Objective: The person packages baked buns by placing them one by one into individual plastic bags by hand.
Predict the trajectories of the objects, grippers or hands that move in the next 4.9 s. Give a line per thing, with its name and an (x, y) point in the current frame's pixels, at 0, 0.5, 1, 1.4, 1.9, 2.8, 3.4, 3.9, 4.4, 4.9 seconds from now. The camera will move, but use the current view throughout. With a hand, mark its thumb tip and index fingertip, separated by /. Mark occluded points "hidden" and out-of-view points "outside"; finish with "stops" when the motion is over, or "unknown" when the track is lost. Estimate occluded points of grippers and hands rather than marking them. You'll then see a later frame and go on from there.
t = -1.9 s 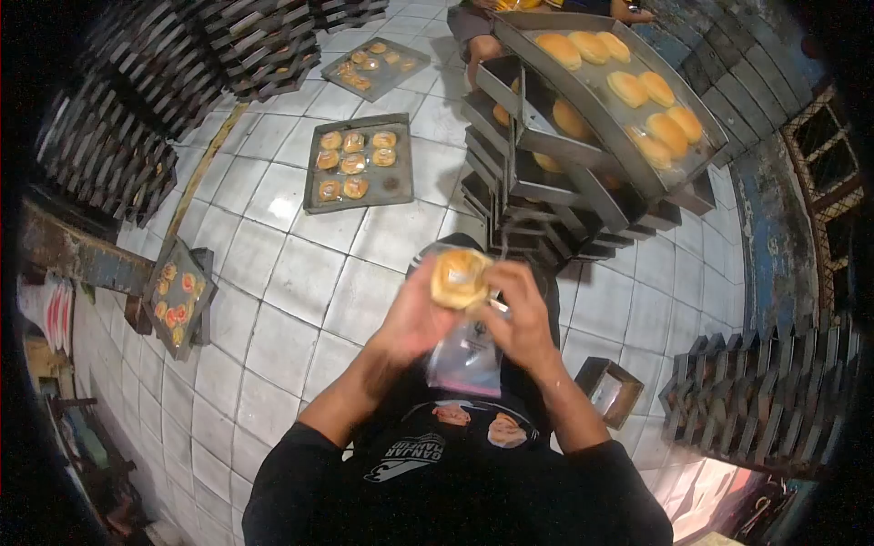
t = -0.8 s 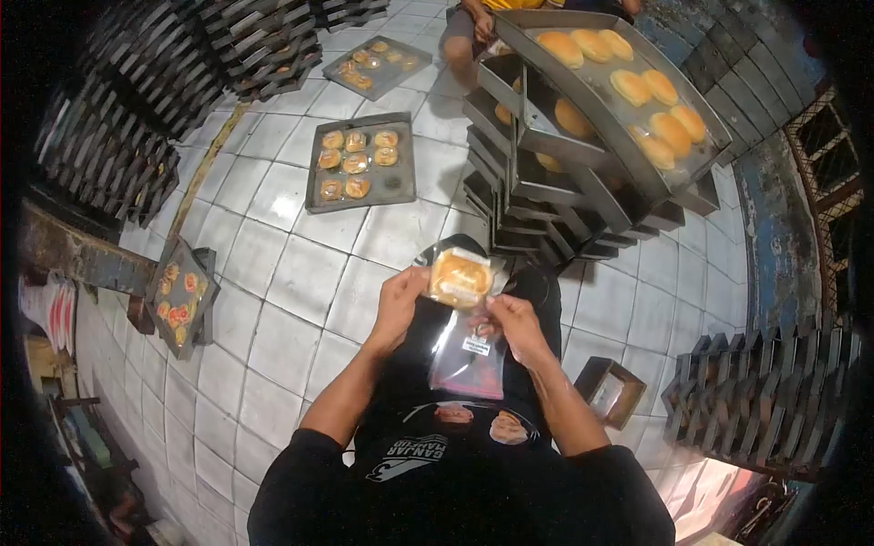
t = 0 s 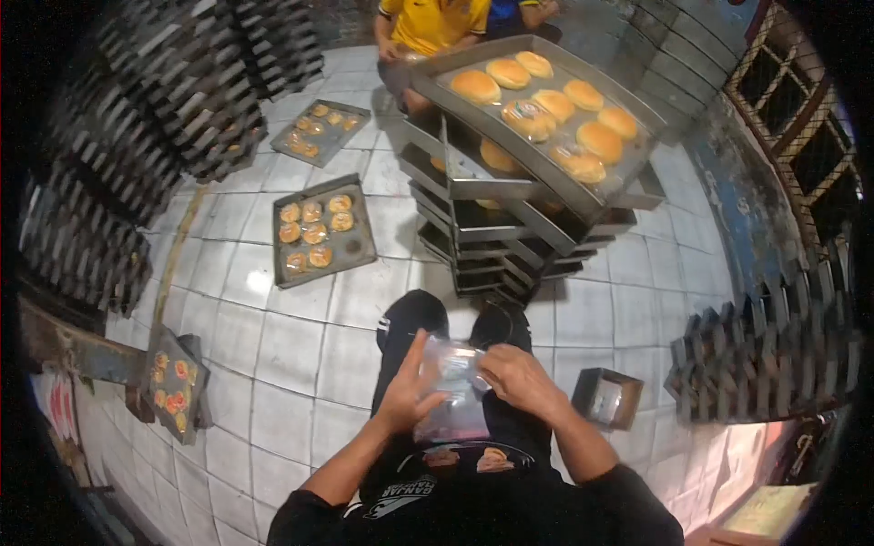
golden round bun: (474, 86) (479, 87) (428, 127) (431, 314) (407, 289) (420, 331) (411, 333) (457, 81) stops
clear plastic bag: (452, 369) (426, 310) (371, 283) (414, 271) (411, 291) (420, 324) (412, 333) (457, 81) stops
clear plastic bag: hidden hidden hidden hidden hidden hidden hidden hidden (454, 373) (395, 339)
left hand: (441, 386)/(444, 364) (415, 335)/(426, 342) (358, 289)/(371, 285) (401, 284)/(430, 286) (401, 291)/(409, 277) (388, 310)/(407, 305) (380, 343)/(388, 352) (446, 341)/(434, 310) (448, 389)/(452, 379) (381, 341)/(384, 354)
right hand: (479, 379)/(482, 365) (473, 69)/(505, 81) (402, 146)/(415, 117) (445, 336)/(430, 316) (424, 329)/(410, 297) (435, 309)/(438, 309) (441, 343)/(440, 359) (529, 156)/(547, 117) (486, 380)/(487, 372) (587, 127)/(600, 123)

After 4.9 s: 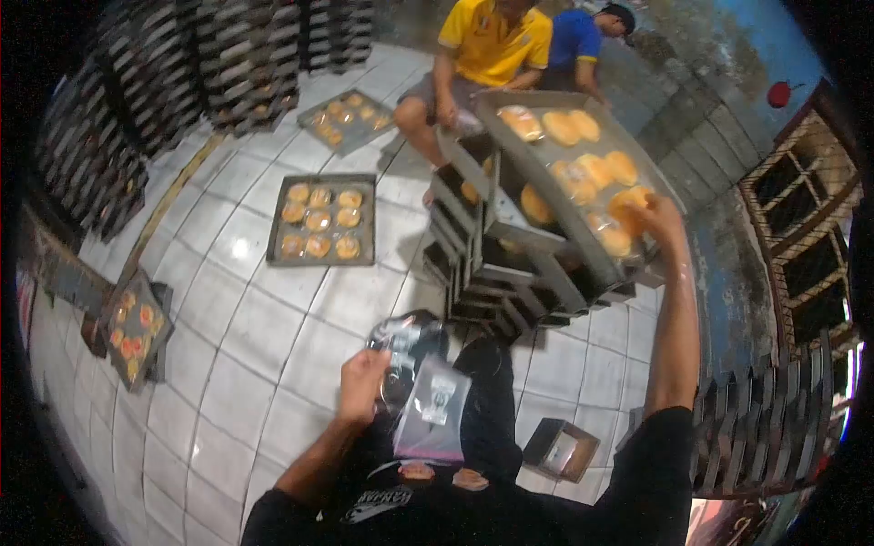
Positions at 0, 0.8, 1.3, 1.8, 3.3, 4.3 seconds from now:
golden round bun: (630, 207) (467, 349) (406, 360) (417, 333) (428, 354) (655, 232)
clear plastic bag: (400, 355) (438, 288) (393, 315) (413, 321) (429, 343) (650, 228)
left hand: (386, 354)/(386, 368) (435, 296)/(461, 311) (396, 331)/(424, 334) (388, 309)/(413, 298) (417, 324)/(426, 327) (454, 369)/(451, 338)
right hand: (625, 203)/(635, 201) (477, 370)/(479, 357) (417, 385)/(416, 368) (426, 372)/(420, 336) (448, 333)/(452, 335) (657, 283)/(696, 256)

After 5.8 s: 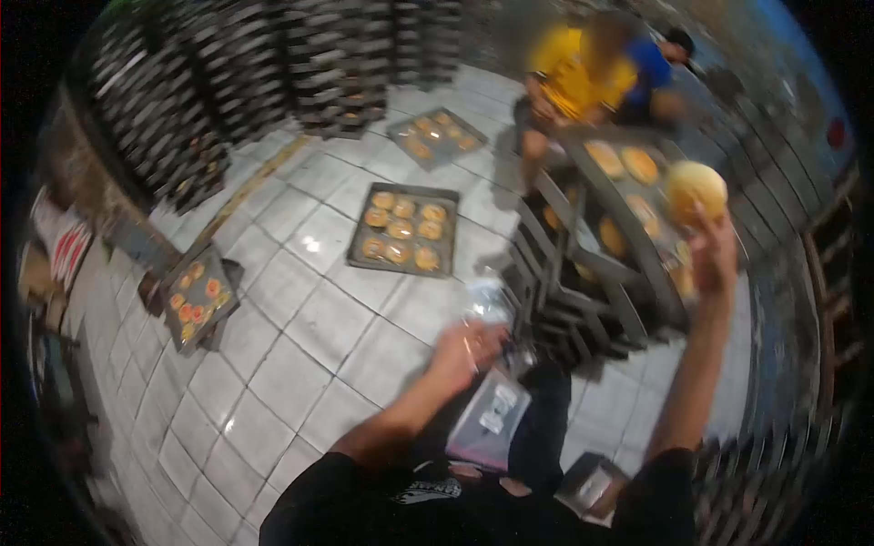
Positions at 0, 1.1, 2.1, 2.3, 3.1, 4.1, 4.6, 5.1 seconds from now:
golden round bun: (695, 192) (492, 354) (498, 313) (457, 305) (492, 362) (660, 216) (665, 205) (665, 205)
clear plastic bag: (486, 308) (476, 309) (496, 319) (456, 309) (493, 356) (658, 215) (665, 205) (665, 205)
clear plastic bag: hidden hidden hidden hidden hidden hidden (521, 414) (497, 355)
left hand: (478, 320)/(487, 323) (484, 333)/(508, 335) (470, 297)/(512, 303) (431, 296)/(472, 292) (483, 327)/(496, 334) (514, 381)/(519, 350) (509, 421)/(512, 404) (483, 372)/(487, 377)
right hand: (702, 203)/(700, 188) (506, 382)/(508, 359) (487, 381)/(488, 372) (486, 402)/(490, 401) (528, 347)/(526, 350) (704, 283)/(734, 258) (544, 436)/(546, 421) (649, 377)/(660, 338)

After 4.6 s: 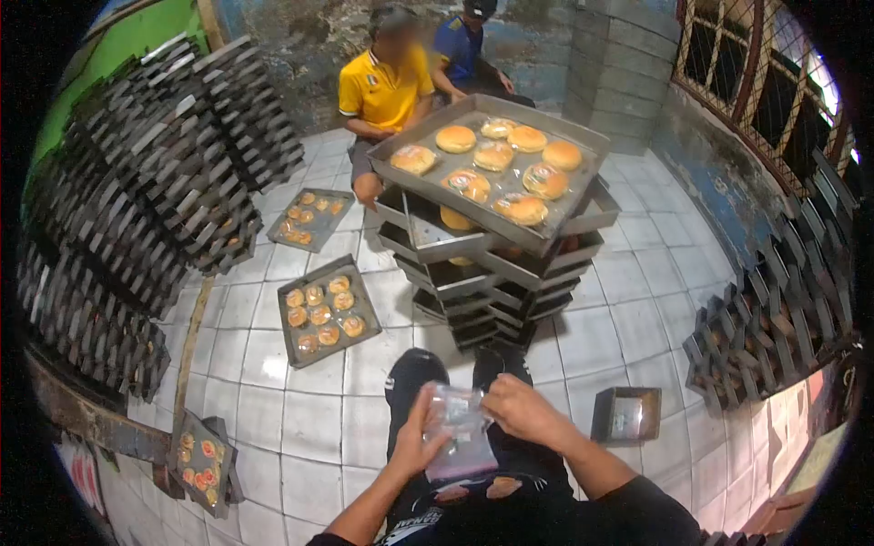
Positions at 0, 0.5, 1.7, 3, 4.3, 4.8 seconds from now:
golden round bun: (561, 154) (561, 154) (436, 368) (397, 355) (429, 385) (566, 137)
clear plastic bag: (456, 412) (429, 379) (419, 331) (408, 356) (432, 385) (566, 137)
left hand: (447, 424)/(442, 409) (410, 396)/(418, 398) (396, 332)/(409, 332) (348, 365)/(375, 346) (385, 396)/(395, 404) (437, 406)/(426, 380)
right hand: (492, 419)/(486, 406) (526, 321)/(508, 282) (450, 387)/(435, 365) (398, 412)/(403, 405) (441, 393)/(442, 407) (564, 237)/(579, 203)

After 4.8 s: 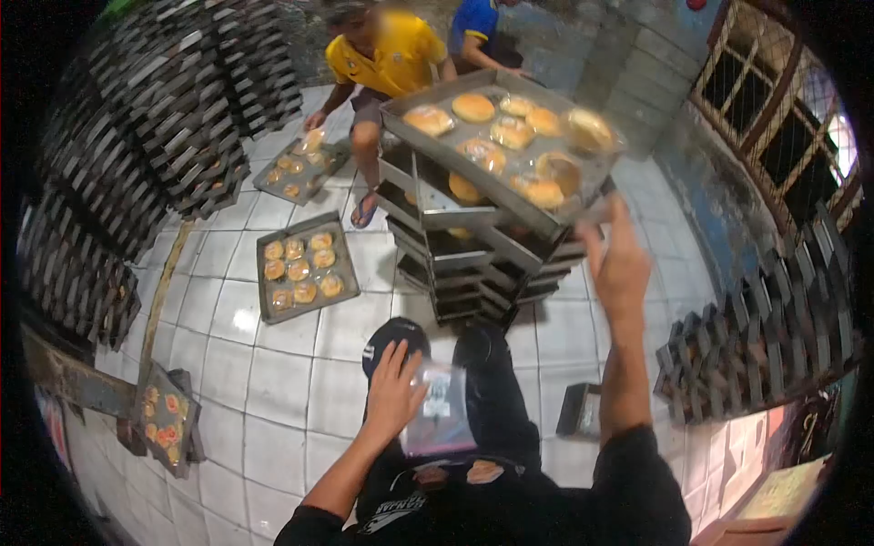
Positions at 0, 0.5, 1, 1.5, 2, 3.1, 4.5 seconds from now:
golden round bun: (542, 120) (542, 120) (542, 120) (542, 120) (544, 119) (394, 347) (405, 350)
clear plastic bag: hidden (435, 392) (401, 346) (387, 339) (384, 334) (380, 314) (408, 341)
left hand: (424, 383)/(417, 354) (425, 405)/(431, 407) (395, 355)/(407, 360) (389, 347)/(396, 345) (384, 345)/(392, 344) (374, 340)/(394, 332) (363, 326)/(384, 327)
right hand: (589, 228)/(610, 197) (474, 408)/(468, 395) (562, 134)/(568, 111) (572, 93)/(581, 85) (533, 109)/(548, 113) (408, 376)/(392, 342) (417, 325)/(418, 327)

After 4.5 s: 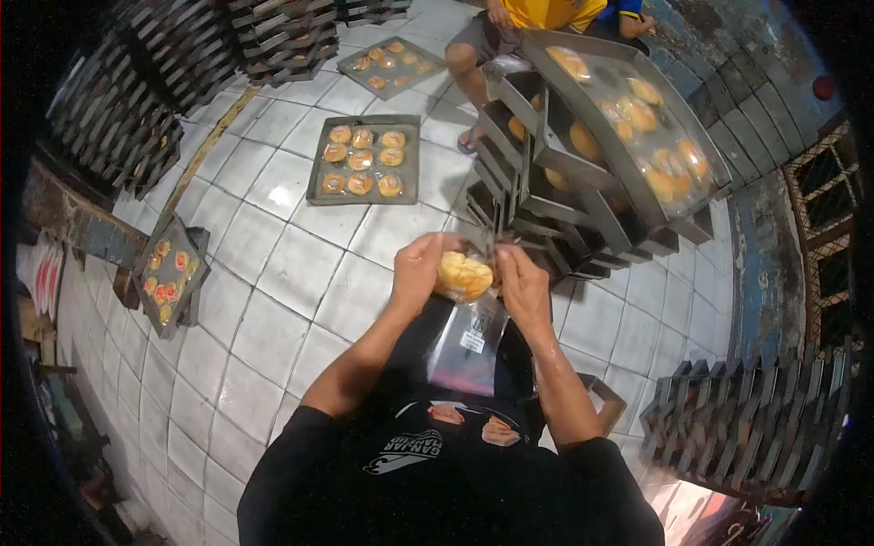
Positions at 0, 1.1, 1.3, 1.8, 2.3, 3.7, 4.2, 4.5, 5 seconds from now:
golden round bun: (463, 276) (680, 97) (677, 125) stops
golden round bun: hidden hidden hidden hidden hidden (676, 186) (697, 167) (528, 269) (482, 256)
clear plastic bag: (464, 268) (679, 97) (677, 125) stops
clear plastic bag: hidden hidden (490, 331) (481, 349) (490, 258) (483, 252) (469, 215) (497, 232) (468, 235)
left hand: (443, 236)/(462, 245) (473, 318)/(462, 289) (470, 326)/(465, 312) (455, 340)/(466, 331) (478, 266)/(480, 279) (476, 264)/(478, 272) (460, 226)/(472, 230) (487, 212)/(494, 221) (462, 253)/(482, 247)
right hand: (501, 256)/(498, 258) (671, 206)/(684, 199) (546, 313)/(573, 272) (505, 345)/(520, 312) (548, 305)/(561, 288) (687, 172)/(694, 172) (693, 175)/(705, 160) (533, 296)/(536, 272) (487, 293)/(486, 257)

